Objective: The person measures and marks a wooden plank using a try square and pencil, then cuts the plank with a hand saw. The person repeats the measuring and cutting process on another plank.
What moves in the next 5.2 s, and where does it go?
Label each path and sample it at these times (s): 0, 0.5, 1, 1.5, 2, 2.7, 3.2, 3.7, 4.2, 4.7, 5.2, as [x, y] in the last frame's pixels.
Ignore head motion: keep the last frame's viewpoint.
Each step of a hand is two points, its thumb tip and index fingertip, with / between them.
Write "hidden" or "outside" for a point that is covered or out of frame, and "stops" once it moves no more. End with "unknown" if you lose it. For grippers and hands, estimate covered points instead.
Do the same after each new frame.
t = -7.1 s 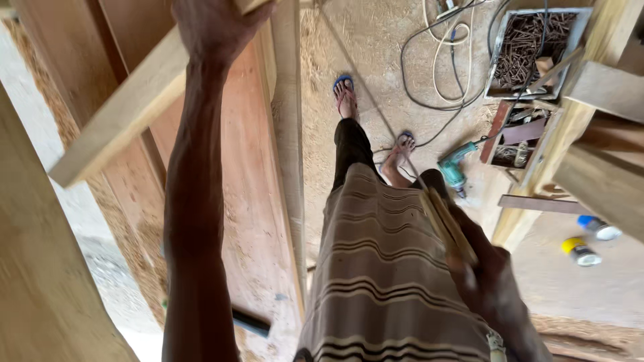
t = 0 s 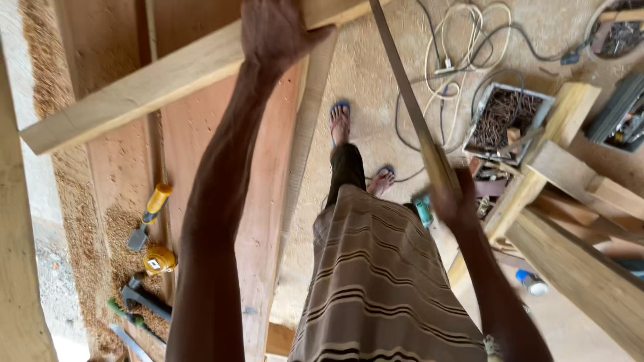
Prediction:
pale wooden plank: hidden hidden hidden [203, 57] [217, 47] [212, 49] [212, 46] [213, 43] [213, 41] [211, 42] [222, 28]
hand saw with wooden handle: [411, 101] [418, 130] [422, 151] [411, 164] [400, 122] [395, 23] [427, 158] [415, 164] [390, 118] [369, 79] outside
right hand: [428, 171]/[434, 155] [445, 222]/[443, 193] [450, 249]/[454, 222] [448, 266]/[457, 234] [442, 245]/[454, 211] [402, 57]/[393, 39] [460, 268]/[470, 231] [452, 269]/[461, 236] [431, 256]/[446, 219] [406, 209]/[418, 180] [369, 86]/[374, 65]

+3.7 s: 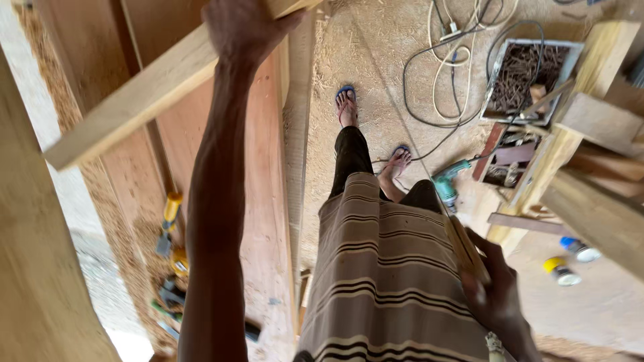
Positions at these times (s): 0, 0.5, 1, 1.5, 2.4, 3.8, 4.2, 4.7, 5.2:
pale wooden plank: [192, 61] [193, 58] [190, 60] [197, 45] [193, 52] [188, 49] [195, 50] [196, 56] [218, 70]
hand saw with wooden handle: [411, 146] [374, 104] [348, 67] outside [360, 111] outside [357, 50] [390, 128] [351, 5]
right hand: [459, 249]/[467, 214] [433, 238]/[444, 199] [404, 193]/[415, 162] [345, 76]/[350, 52] [425, 225]/[435, 186] [360, 114]/[370, 85] [398, 156]/[412, 112] [439, 248]/[456, 195] [372, 83]/[382, 48]

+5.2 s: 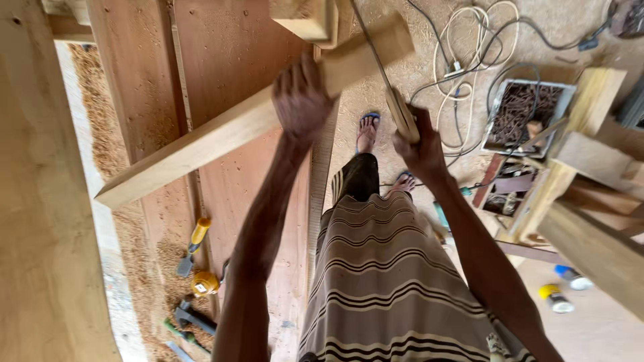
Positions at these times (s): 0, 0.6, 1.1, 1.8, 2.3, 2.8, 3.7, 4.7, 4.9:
pale wooden plank: [257, 115] [254, 139] [255, 135] [241, 101] [230, 107] [230, 106] [241, 92] [254, 83] [322, 109]
hand saw with wooden handle: [380, 68] [433, 55] [452, 36] [397, 82] [396, 71] [402, 104] [386, 117] [436, 287] [405, 298]
left hand: [337, 72]/[307, 49] [339, 103]/[335, 82] [345, 95]/[338, 71] [337, 63]/[301, 23] [340, 64]/[305, 30] [337, 64]/[301, 28] [335, 58]/[296, 21] [290, 90]/[262, 45] [341, 122]/[335, 82]
right hand: [396, 134]/[406, 104] [384, 131]/[390, 116] [371, 115]/[384, 96] [431, 160]/[428, 135] [425, 128]/[420, 114] [424, 150]/[416, 143] [424, 214]/[432, 188] [409, 311]/[407, 310] [391, 308]/[384, 307]

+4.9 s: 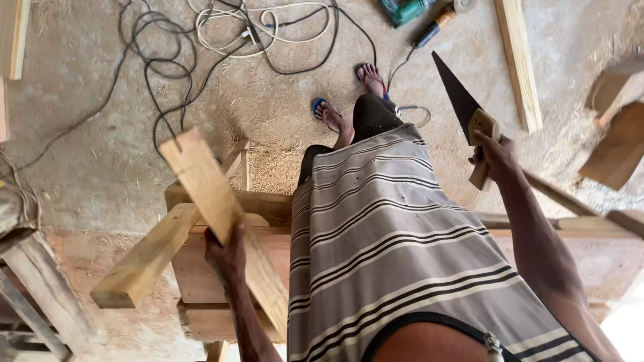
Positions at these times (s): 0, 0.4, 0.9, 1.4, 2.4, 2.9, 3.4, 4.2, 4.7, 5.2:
pale wooden plank: [233, 231] [291, 124] [311, 116] [315, 160] [315, 218] [350, 240] [351, 228] [341, 229] stops
hand saw with wooden handle: [466, 111] [478, 127] [470, 88] [454, 39] [191, 22] [16, 11] [172, 172] [289, 291] [295, 336] [295, 336]
black claw hammer: [436, 335] [436, 335] [436, 335] [436, 335] [436, 335] [436, 335] [436, 335] [475, 314] [376, 339] [202, 235]
yellow-handled chisel: [359, 322] [359, 322] [359, 322] [359, 322] [359, 322] [359, 322] [359, 322] [359, 322] [359, 322] [363, 279]
left hand: [240, 220]/[219, 218] [290, 128]/[280, 120] [317, 115]/[299, 117] [301, 165]/[298, 170] [289, 240]/[304, 240] [307, 260]/[311, 258] [296, 244]/[309, 264] [461, 285]/[473, 301] [387, 296]/[381, 295] [367, 292]/[359, 296]
right hand: [474, 131]/[476, 135] [485, 144]/[484, 150] [490, 105]/[497, 116] [476, 42]/[488, 40] outside outside [131, 239]/[111, 262] [239, 267]/[250, 296] [339, 347]/[337, 346] [205, 246]/[198, 247]

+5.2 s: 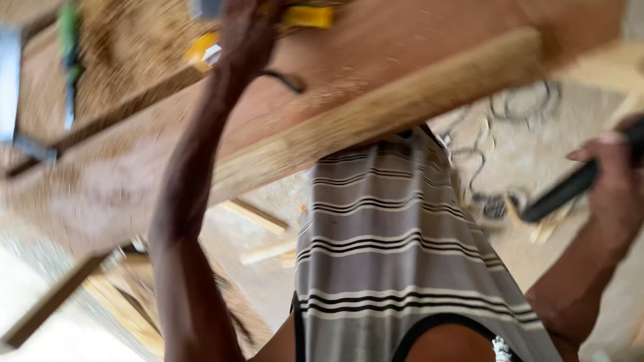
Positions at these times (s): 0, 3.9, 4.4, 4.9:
black claw hammer: [584, 176] outside outside outside
yellow-handled chisel: [272, 14] hidden hidden outside
right hand: [581, 142]/[590, 131] outside outside [642, 160]/outside

